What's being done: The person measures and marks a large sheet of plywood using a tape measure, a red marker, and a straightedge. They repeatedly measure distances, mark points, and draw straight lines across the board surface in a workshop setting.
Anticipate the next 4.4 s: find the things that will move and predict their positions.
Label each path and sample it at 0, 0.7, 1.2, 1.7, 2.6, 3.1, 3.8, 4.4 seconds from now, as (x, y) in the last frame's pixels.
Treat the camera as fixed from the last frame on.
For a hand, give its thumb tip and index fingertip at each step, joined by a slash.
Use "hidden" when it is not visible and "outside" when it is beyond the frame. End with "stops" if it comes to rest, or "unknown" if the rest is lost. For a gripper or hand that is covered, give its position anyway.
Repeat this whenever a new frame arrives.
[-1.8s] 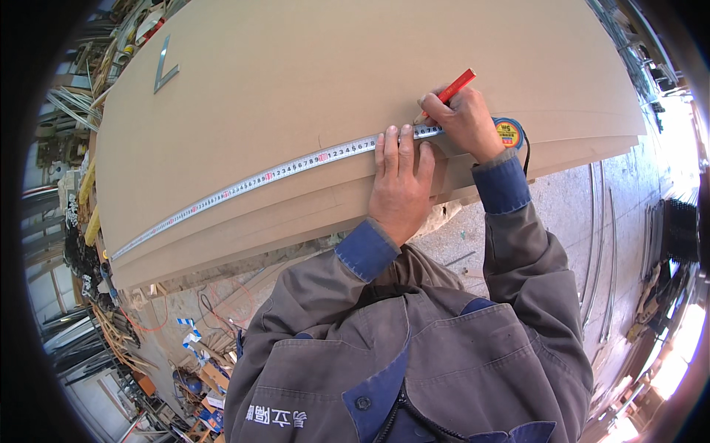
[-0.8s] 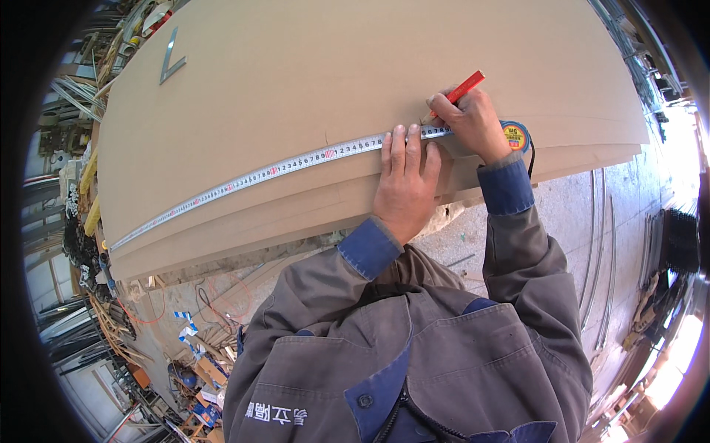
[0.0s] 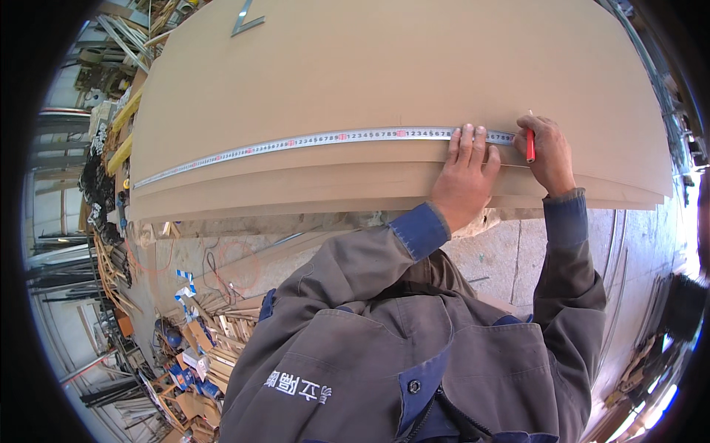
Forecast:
blue and yellow tape measure: (536, 144) (531, 140) (493, 137) (420, 145) stops
red carpenter's pencil: (530, 140) (540, 140) (504, 118) (354, 104) (342, 113) (362, 103) (352, 106) (350, 106)
left hand: (488, 189)/(494, 148) (391, 174)/(365, 130) (400, 178)/(368, 130) (393, 176)/(374, 132) (395, 187)/(388, 143) (393, 174)/(385, 137) (394, 181)/(390, 144) (394, 183)/(391, 147)
right hand: (520, 136)/(523, 124) (528, 136)/(532, 125) (482, 105)/(484, 93) (333, 104)/(338, 117) (322, 114)/(330, 120) (342, 104)/(347, 114) (335, 109)/(350, 120) (332, 111)/(343, 119)

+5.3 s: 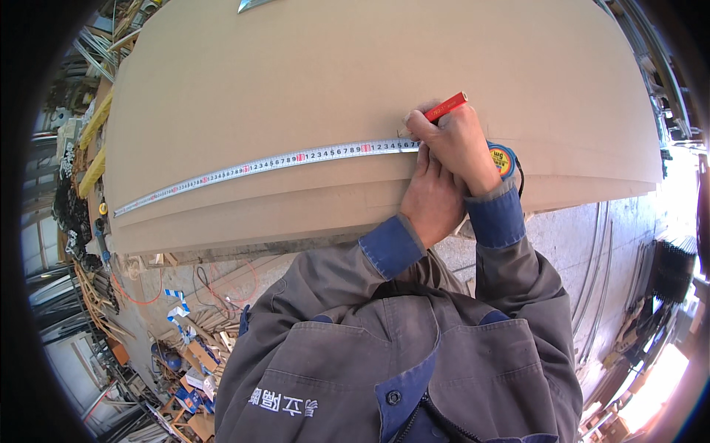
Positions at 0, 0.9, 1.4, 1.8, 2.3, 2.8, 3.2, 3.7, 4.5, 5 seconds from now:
blue and yellow tape measure: (498, 161) (478, 162) (489, 231) (491, 276) (410, 322) (433, 319) (431, 316) (427, 311) (424, 307) (528, 296)
red carpenter's pencil: (436, 113) (468, 156) (489, 228) (492, 268) (408, 299) (431, 295) (430, 290) (428, 287) (426, 285) (547, 262)
left hand: (464, 190)/(459, 154) (458, 187)/(460, 174) (357, 224)/(374, 216) (252, 234)/(284, 212) (360, 279)/(372, 255) (368, 267)/(385, 262) (361, 262)/(378, 260) (358, 256)/(375, 257) (350, 250)/(368, 254) (184, 228)/(201, 229)
right hand: (418, 114)/(429, 127) (467, 161)/(467, 143) (476, 227)/(479, 221) (473, 270)/(477, 257) (388, 305)/(389, 289) (413, 299)/(413, 290) (412, 296)/(412, 286) (409, 293)/(409, 281) (408, 290)/(407, 277) (524, 258)/(528, 255)

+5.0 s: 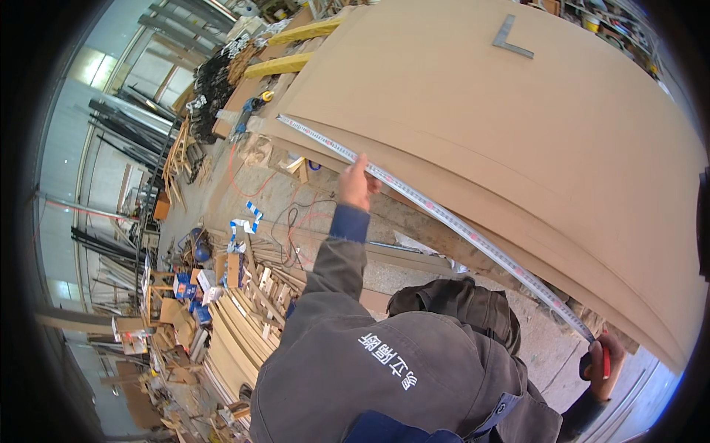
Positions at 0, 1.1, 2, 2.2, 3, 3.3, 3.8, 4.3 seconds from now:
blue and yellow tape measure: (591, 361) (599, 347) (541, 359) (539, 375) (577, 441) (599, 441) (635, 424) hidden
red carpenter's pencil: (606, 357) (612, 343) (551, 350) (554, 367) outside outside hidden hidden
left hand: (363, 154)/(373, 166) (360, 145)/(361, 160) (525, 241)/(524, 255) (557, 324)/(551, 330) (589, 433)/(594, 420) (607, 439)/(609, 431) unknown
right hand: (593, 344)/(595, 346) (601, 329)/(605, 325) (542, 338)/(544, 333) (548, 356)/(552, 348) (594, 437)/(596, 430) (612, 440)/(615, 433) unknown

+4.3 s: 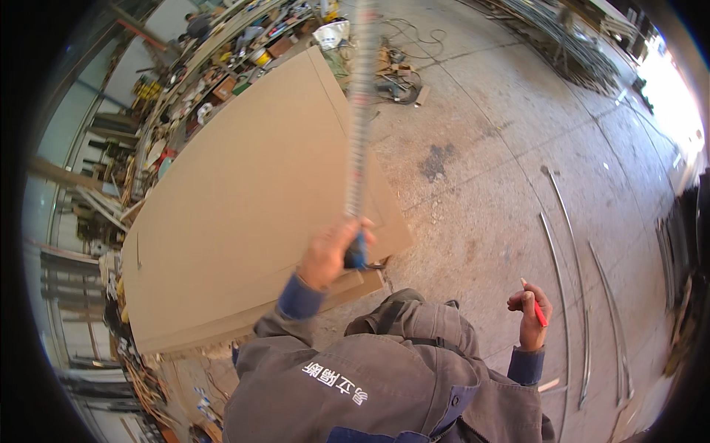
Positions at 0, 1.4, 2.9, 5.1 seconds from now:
blue and yellow tape measure: (355, 250) (277, 157) (270, 158) (160, 164)
red carpenter's pencil: (536, 306) (465, 71) (278, 85) (136, 236)
left hand: (350, 227)/(363, 230) (257, 155)/(264, 154) (253, 163)/(259, 172) (165, 170)/(170, 165)
right hand: (526, 292)/(521, 284) (459, 76)/(461, 79) (274, 91)/(280, 89) (136, 240)/(140, 236)

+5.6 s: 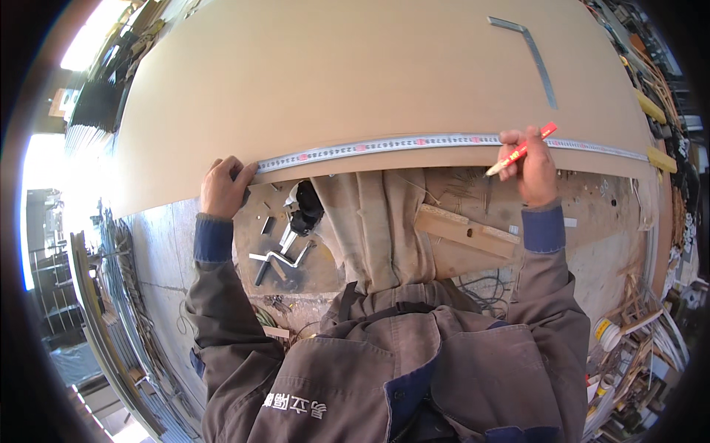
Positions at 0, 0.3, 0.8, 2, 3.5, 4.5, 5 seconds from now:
blue and yellow tape measure: (238, 186) (232, 180) (231, 180) (232, 179) (235, 183) (225, 182) (242, 171)
red carpenter's pencil: (522, 150) (445, 124) (405, 117) (403, 117) (493, 141) (497, 163) (431, 122)
left hand: (253, 166)/(240, 175) (247, 165)/(234, 174) (247, 168)/(234, 176) (246, 169)/(234, 176) (253, 168)/(251, 170) (239, 162)/(236, 170) (262, 150)/(247, 159)
right hand: (535, 125)/(502, 140) (427, 116)/(423, 121) (382, 114)/(382, 124) (377, 118)/(380, 127) (485, 138)/(479, 134) (476, 155)/(478, 147) (424, 129)/(431, 124)

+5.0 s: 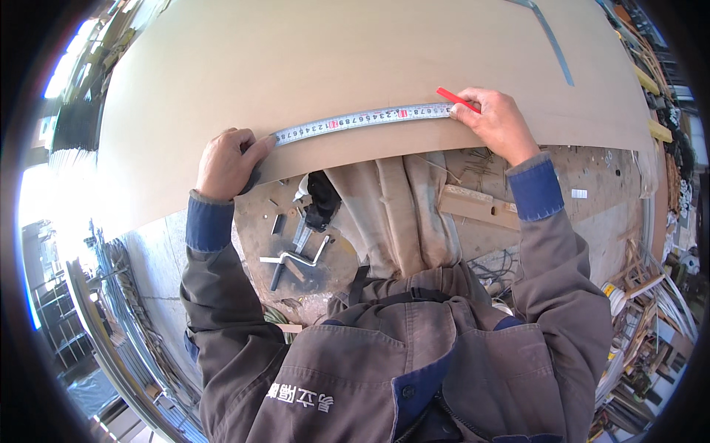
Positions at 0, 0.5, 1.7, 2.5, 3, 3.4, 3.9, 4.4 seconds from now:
red carpenter's pencil: (458, 100) (461, 95) (553, 99) stops
left hand: (269, 142)/(251, 153) (271, 137)/(246, 155) (265, 138)/(238, 157) stops
right hand: (453, 107)/(456, 101) (457, 102)/(465, 101) (546, 102)/(549, 102) stops

